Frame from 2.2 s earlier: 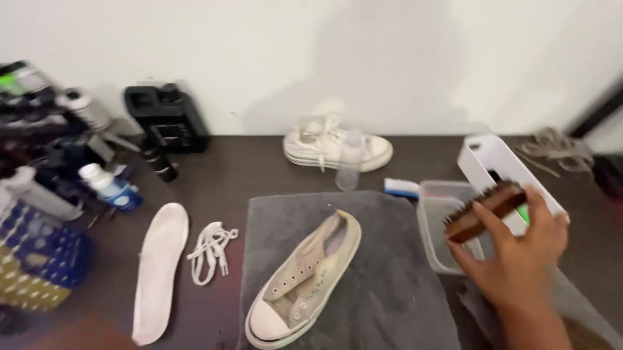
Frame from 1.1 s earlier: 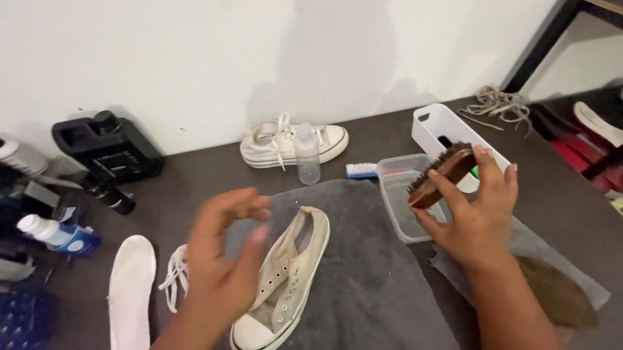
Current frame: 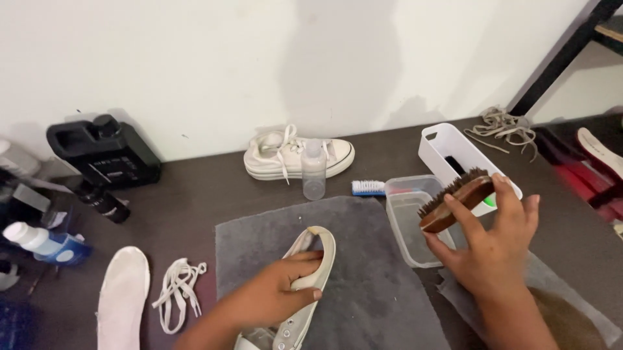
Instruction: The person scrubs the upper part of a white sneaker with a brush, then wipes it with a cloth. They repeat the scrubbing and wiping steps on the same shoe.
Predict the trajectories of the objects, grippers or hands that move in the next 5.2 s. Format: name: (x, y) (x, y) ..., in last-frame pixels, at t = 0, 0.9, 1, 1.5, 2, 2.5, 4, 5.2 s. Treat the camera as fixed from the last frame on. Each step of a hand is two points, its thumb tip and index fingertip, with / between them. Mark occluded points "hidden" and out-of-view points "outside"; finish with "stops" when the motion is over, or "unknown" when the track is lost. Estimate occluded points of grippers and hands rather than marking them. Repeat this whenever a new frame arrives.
unlaced white canvas sneaker: (295, 299) (296, 297) (295, 296) (283, 290) (290, 272) (293, 285) stops
wooden shoe brush: (456, 201) (452, 200) (452, 200) (458, 200) (403, 230) (321, 247) (302, 296) (304, 280)
left hand: (320, 291)/(337, 267) (320, 293)/(327, 257) (321, 290)/(329, 256) (300, 253)/(314, 247) (295, 235)/(305, 223) (310, 246)/(322, 234) (308, 250)/(312, 227) (307, 255)/(316, 228)
right hand: (426, 231)/(449, 197) (426, 221)/(442, 198) (426, 221)/(441, 198) (427, 226)/(449, 193) (383, 273)/(411, 218) (309, 291)/(322, 234) (297, 335)/(298, 269) (302, 329)/(309, 263)

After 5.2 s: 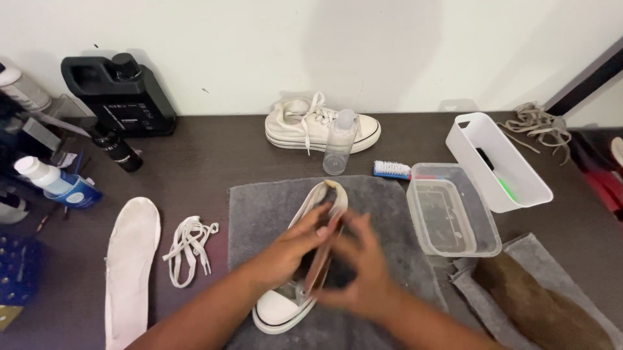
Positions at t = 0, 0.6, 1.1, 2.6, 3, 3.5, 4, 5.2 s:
wooden shoe brush: (320, 255) (318, 260) (316, 265) (317, 280) (315, 281) (337, 225) (316, 270) (309, 278)
left hand: (326, 230)/(335, 203) (317, 224)/(328, 202) (320, 229)/(326, 202) (317, 228)/(319, 190) (319, 229)/(319, 189) (320, 226)/(321, 188) stops
right hand: (312, 302)/(328, 238) (309, 302)/(327, 237) (311, 311)/(321, 244) (310, 320)/(313, 255) (311, 328)/(310, 262) (316, 266)/(338, 209) (306, 312)/(316, 245) (303, 321)/(312, 248)

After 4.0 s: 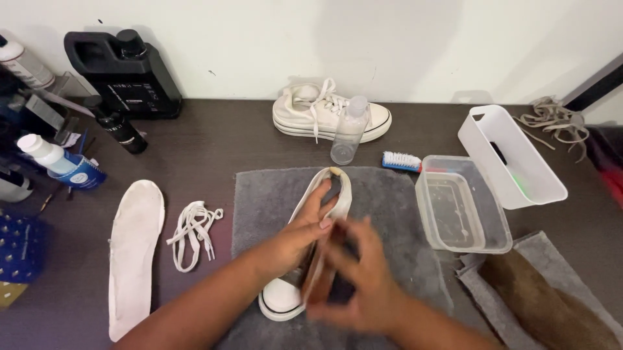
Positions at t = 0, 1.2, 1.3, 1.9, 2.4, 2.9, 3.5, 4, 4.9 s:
wooden shoe brush: (322, 264) (315, 272) (317, 268) (327, 243) (315, 274) (333, 237) (327, 248) (315, 276) (347, 218)
right hand: (310, 306)/(323, 239) (307, 315)/(319, 242) (307, 310)/(320, 243) (315, 286)/(340, 221) (303, 314)/(316, 249) (318, 278)/(339, 221) (316, 285)/(338, 222) (304, 313)/(318, 250) (323, 263)/(349, 205)

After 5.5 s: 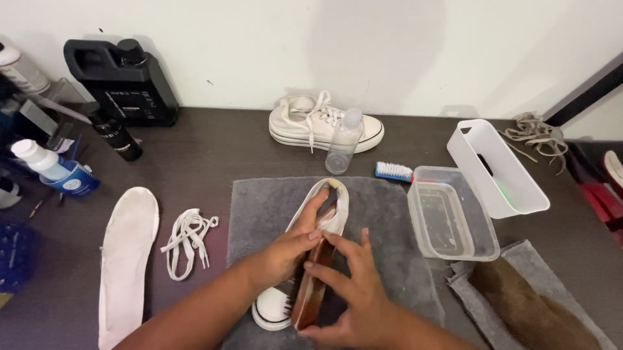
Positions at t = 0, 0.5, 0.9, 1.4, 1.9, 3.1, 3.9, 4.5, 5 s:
wooden shoe brush: (311, 281) (328, 250) (328, 252) (341, 226) (323, 261) (318, 260) (329, 245) (320, 263) (337, 234)
right hand: (302, 324)/(314, 257) (311, 296)/(329, 232) (311, 295)/(326, 233) (318, 268)/(338, 212) (309, 300)/(322, 236) (312, 297)/(331, 231) (319, 281)/(351, 209) (311, 304)/(330, 235) (324, 273)/(346, 214)

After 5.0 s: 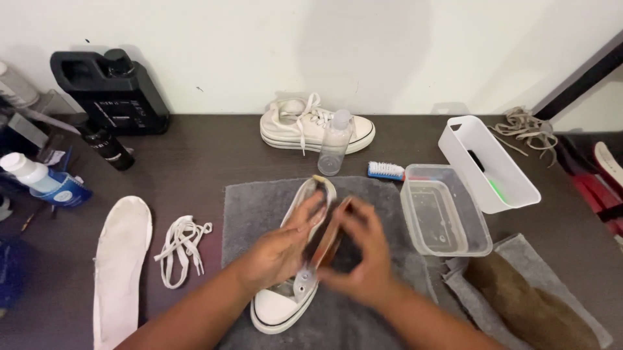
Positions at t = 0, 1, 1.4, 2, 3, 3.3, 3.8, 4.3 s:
wooden shoe brush: (328, 236) (310, 260) (304, 285) (325, 234) (311, 266) (316, 259) (321, 255) (340, 213)
right hand: (316, 275)/(336, 215) (304, 294)/(322, 233) (300, 325)/(309, 253) (309, 287)/(326, 222) (302, 304)/(314, 244) (308, 293)/(320, 233) (313, 297)/(322, 238) (326, 247)/(346, 199)

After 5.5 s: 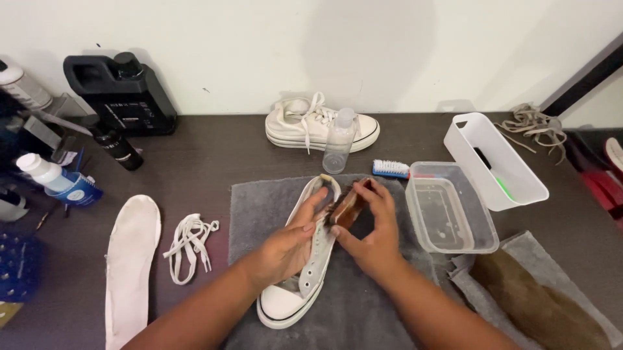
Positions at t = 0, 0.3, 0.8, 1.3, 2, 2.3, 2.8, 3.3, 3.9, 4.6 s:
wooden shoe brush: (349, 205) (333, 230) (346, 207) (333, 240) (347, 227) (347, 249) (367, 275) stops
brown cloth: (531, 301) (531, 301) (531, 301) (531, 301) (531, 301) (531, 301) (531, 301) (515, 293) (512, 266) (345, 185)
left hand: (312, 227)/(326, 191) (310, 224)/(325, 190) (311, 225)/(326, 189) (310, 227)/(324, 189) (314, 227)/(320, 187) (316, 226)/(322, 189) (315, 227)/(322, 192) (312, 227)/(318, 189) (315, 225)/(324, 190) (323, 220)/(329, 193)
right hand: (330, 238)/(353, 192) (323, 268)/(339, 216) (330, 236)/(351, 195) (322, 278)/(338, 217) (337, 259)/(358, 199) (344, 286)/(356, 225) (373, 336)/(391, 262) (502, 302)/(536, 268) (539, 280)/(566, 241) (336, 210)/(346, 183)

